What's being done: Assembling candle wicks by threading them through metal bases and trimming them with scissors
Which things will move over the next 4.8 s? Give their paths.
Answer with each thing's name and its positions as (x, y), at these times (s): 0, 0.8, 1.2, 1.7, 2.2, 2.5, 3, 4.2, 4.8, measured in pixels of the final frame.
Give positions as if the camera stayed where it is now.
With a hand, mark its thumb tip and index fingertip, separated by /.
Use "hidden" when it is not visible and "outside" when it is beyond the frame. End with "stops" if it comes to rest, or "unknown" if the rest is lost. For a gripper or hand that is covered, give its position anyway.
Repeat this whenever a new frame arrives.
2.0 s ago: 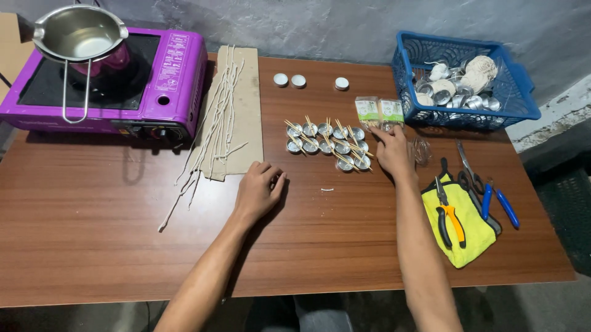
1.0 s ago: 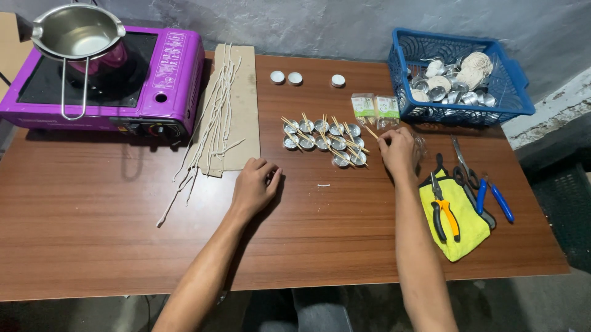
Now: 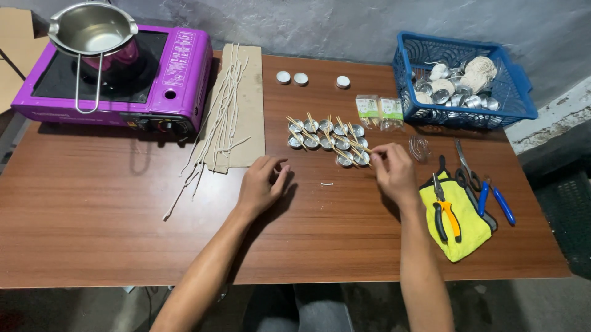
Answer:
pair of wooden toothpicks: (364, 149) (321, 184) (322, 182) (320, 182) (320, 181) stops
short white wick piece: (326, 184) (326, 184) (326, 184) (326, 184) (326, 184) (326, 184) (326, 184) (331, 170) (318, 177)
left hand: (288, 168)/(286, 163) (314, 190)/(320, 181) (314, 187)/(318, 180) (310, 185)/(313, 177) (312, 186)/(313, 178) (312, 184)/(315, 183) (306, 180)/(309, 180) stops
right hand: (374, 156)/(373, 154) (329, 185)/(329, 182) (331, 183)/(330, 181) (330, 184)/(329, 181) (331, 182)/(330, 181) (331, 182)/(329, 181) (340, 175)/(338, 174) (335, 173)/(333, 172) (326, 180)/(327, 169)

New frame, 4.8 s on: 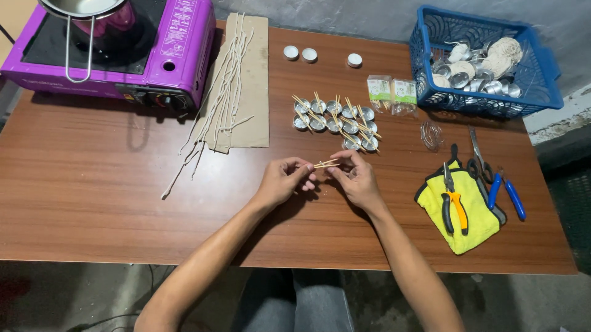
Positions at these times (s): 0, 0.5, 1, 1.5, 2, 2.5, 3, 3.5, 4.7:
short white wick piece: (323, 164) (324, 168) (321, 173) (318, 177) (329, 162) (325, 168) (319, 170) (318, 172) (324, 173)
right hand: (331, 167)/(333, 156) (330, 171)/(332, 156) (324, 184)/(327, 156) (327, 175)/(328, 174) (335, 165)/(333, 162) (328, 171)/(329, 167) (322, 175)/(318, 163) (323, 173)/(319, 167) (329, 176)/(323, 171)

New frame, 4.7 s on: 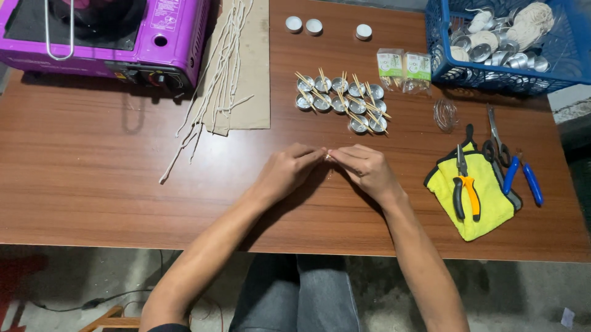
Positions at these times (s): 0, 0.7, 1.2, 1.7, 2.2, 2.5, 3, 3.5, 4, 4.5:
left hand: (317, 161)/(327, 153) (316, 164)/(323, 158) (324, 162)/(327, 156) (311, 164)/(321, 156) (315, 166)/(320, 164) (313, 165)/(319, 164) (316, 164)/(322, 156) (315, 165)/(321, 160) (315, 162)/(318, 159) (313, 162)/(316, 158)

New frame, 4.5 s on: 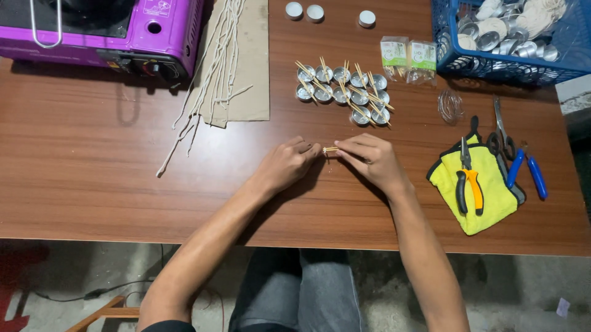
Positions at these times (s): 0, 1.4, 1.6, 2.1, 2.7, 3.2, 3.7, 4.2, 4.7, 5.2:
pair of wooden toothpicks: (330, 149) (331, 148) (332, 147) (336, 151) (332, 148) (332, 146) (335, 150) (355, 163) (361, 177) (360, 179)
short white wick piece: (325, 150) (324, 149) (325, 149) (329, 152) (325, 149) (324, 148) (327, 152) (349, 163) (354, 176) (355, 178)
coil of thin wire: (450, 107) (470, 110) (506, 121) (410, 175) (455, 150) (539, 141) (508, 145) (447, 168) (388, 189) (381, 186)
left hand: (314, 155)/(317, 151) (312, 155)/(315, 153) (321, 158)/(316, 155) (329, 163)/(321, 161) (327, 159)/(317, 159) (326, 159)/(318, 161) (328, 162)/(317, 163) (339, 168)/(342, 167) (345, 180)/(346, 178) (347, 184)/(350, 179)
right hand: (337, 152)/(332, 146) (488, 108)/(491, 105) (527, 117)/(528, 117) (436, 171)/(434, 173) (509, 152)/(512, 155) (497, 159)/(494, 158) (521, 167)/(519, 167) (393, 181)/(382, 171) (373, 184)/(377, 175) (366, 185)/(365, 173)

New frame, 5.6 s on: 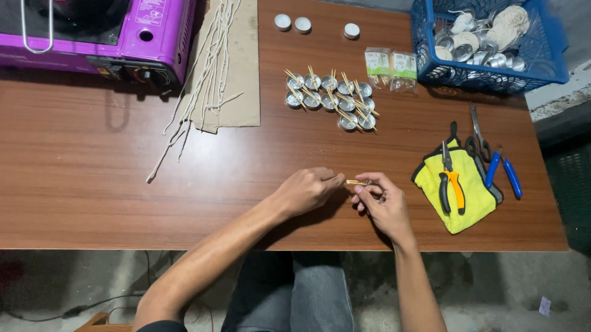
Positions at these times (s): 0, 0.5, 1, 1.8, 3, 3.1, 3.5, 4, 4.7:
pair of wooden toothpicks: (354, 183) (357, 181) (355, 180) (353, 191) (358, 185) (359, 190) (355, 195) (360, 188) (355, 184)
coil of thin wire: (374, 189) (377, 192) hidden hidden (394, 183) (391, 182) (392, 166) (397, 190) (404, 189)
left hand: (335, 184)/(345, 178) (337, 184)/(344, 178) (336, 185)/(343, 184) (338, 193)/(344, 195) (336, 187)/(347, 182) (337, 192)/(350, 189) (339, 196)/(342, 195) (335, 189)/(348, 184) (335, 187)/(345, 183)
right hand: (356, 189)/(356, 177) (356, 187)/(354, 180) (357, 186)/(355, 178) (356, 192)/(349, 188) (362, 196)/(357, 194) (362, 196)/(359, 196) (363, 190)/(365, 189) (363, 200)/(358, 196) (363, 201)/(359, 195)

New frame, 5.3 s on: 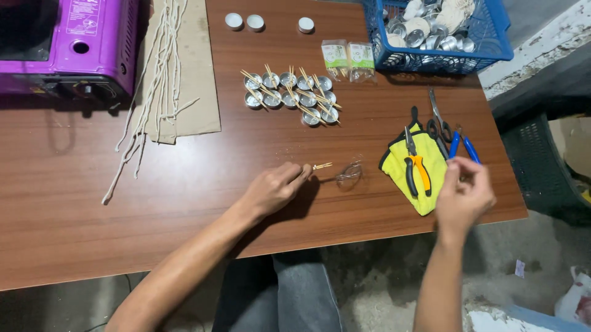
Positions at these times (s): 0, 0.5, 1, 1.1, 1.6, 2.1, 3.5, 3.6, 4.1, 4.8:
pair of wooden toothpicks: (320, 166) (319, 164) (318, 162) (317, 161) (318, 161) (316, 156) (314, 162) (312, 158) (303, 153) (307, 154)
short white wick piece: (315, 167) (313, 165) (312, 163) (312, 162) (312, 163) (310, 158) (308, 162) (305, 160) (296, 152) (299, 154)
coil of thin wire: (349, 173) (348, 173) (348, 171) (348, 169) (346, 165) (353, 165) (376, 134) (383, 125) (397, 113) (397, 113)
blue-handled wire cutters: (462, 146) (463, 144) (361, 198) (351, 197) (341, 188) (345, 187) (465, 153) stops
left hand: (299, 174)/(307, 168) (301, 170)/(306, 165) (302, 172)/(306, 164) (302, 170)/(305, 163) (302, 171)/(306, 166) (299, 168)/(304, 162) (294, 169)/(300, 165) (293, 167)/(299, 162) (290, 165)/(292, 155) (290, 165)/(292, 158)
right hand: (454, 166)/(454, 162) (455, 145)/(465, 152) (346, 202)/(367, 204) (336, 200)/(357, 204) (333, 191)/(348, 196) (338, 190)/(354, 197) (376, 148)/(376, 137) (381, 139)/(382, 130) (340, 245)/(348, 226) outside

